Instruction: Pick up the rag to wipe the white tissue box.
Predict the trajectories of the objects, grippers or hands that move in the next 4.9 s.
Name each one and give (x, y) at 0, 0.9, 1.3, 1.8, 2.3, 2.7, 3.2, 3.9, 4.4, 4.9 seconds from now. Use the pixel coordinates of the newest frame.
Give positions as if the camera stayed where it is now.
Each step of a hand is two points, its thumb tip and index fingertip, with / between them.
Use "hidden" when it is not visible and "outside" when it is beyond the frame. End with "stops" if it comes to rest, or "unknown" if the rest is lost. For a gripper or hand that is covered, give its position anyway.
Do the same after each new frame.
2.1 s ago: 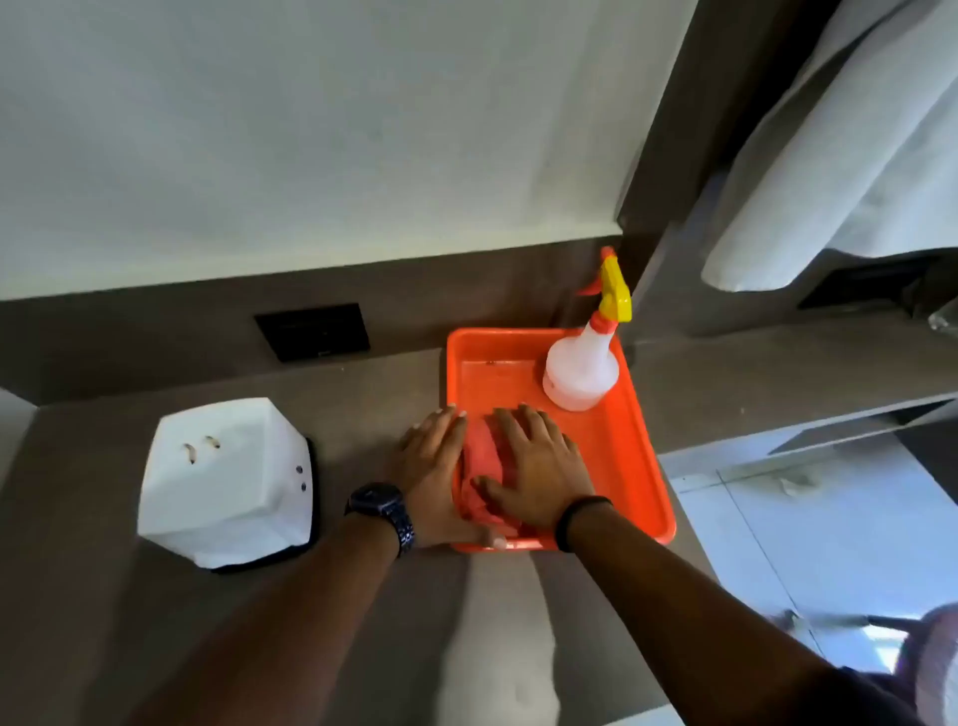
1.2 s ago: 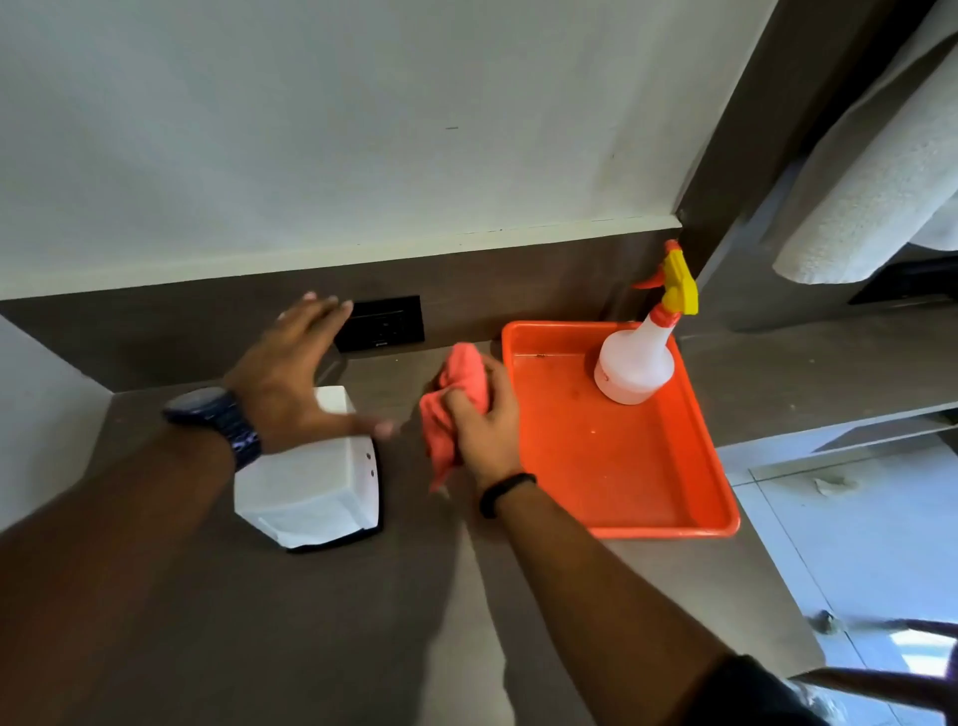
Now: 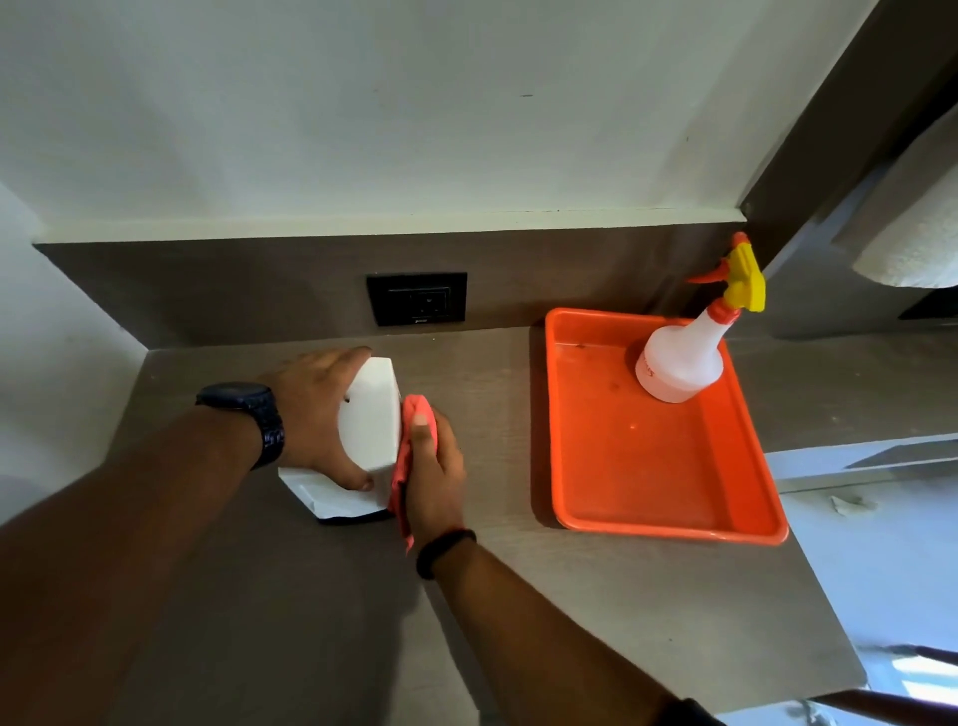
coral red rag: (409, 461) (405, 408) (403, 422) (406, 443) (407, 440) (410, 429) (410, 420) (305, 401) (344, 395) (353, 401)
white tissue box: (352, 446) (358, 443) (352, 443) (351, 444) (352, 443) (353, 442) (354, 442) (328, 452) (334, 447) (337, 449)
left hand: (375, 488)/(372, 354) (373, 488)/(376, 362) (375, 487)/(374, 350) (378, 485)/(375, 343) (377, 486)/(375, 345) (375, 484)/(375, 353) (376, 484)/(375, 352) (333, 489)/(316, 355) (338, 488)/(329, 373) (348, 487)/(337, 370)
right hand: (414, 406)/(400, 398) (407, 352)/(388, 359) (408, 379)/(392, 375) (407, 400)/(395, 389) (402, 390)/(393, 381) (404, 371)/(400, 371) (409, 362)/(394, 373) (284, 385)/(303, 359) (331, 375)/(343, 350) (342, 398)/(342, 368)

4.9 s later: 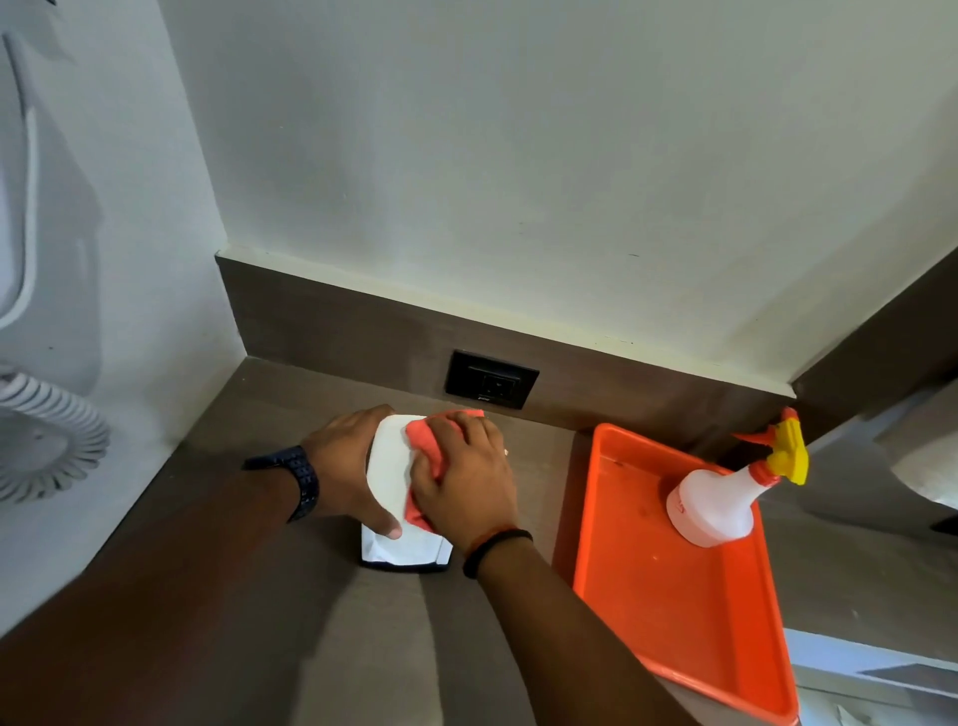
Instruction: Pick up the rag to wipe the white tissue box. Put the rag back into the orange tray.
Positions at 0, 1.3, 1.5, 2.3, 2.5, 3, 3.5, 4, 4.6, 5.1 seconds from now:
coral red rag: (425, 457) (547, 497) (540, 502) (437, 487) (426, 532) (440, 479) (437, 469) (436, 482) (441, 479) (469, 502)
white tissue box: (403, 495) (438, 489) (408, 491) (392, 500) (394, 499) (391, 500) (390, 500) (387, 500) (389, 502) (397, 503)
left hand: (406, 533)/(418, 426) (448, 523)/(437, 421) (470, 479)/(355, 422) (407, 551)/(429, 419) (410, 555)/(432, 424) (406, 552)/(431, 428) (408, 548)/(432, 433) (413, 547)/(435, 426) (410, 546)/(435, 426) (416, 562)/(438, 412)
right hand: (419, 452)/(423, 425) (576, 464)/(570, 454) (569, 468)/(564, 470) (459, 449)/(454, 436) (451, 485)/(446, 467) (464, 437)/(450, 432) (460, 435)/(450, 421) (458, 443)/(449, 434) (460, 435)/(444, 431) (505, 462)/(482, 467)

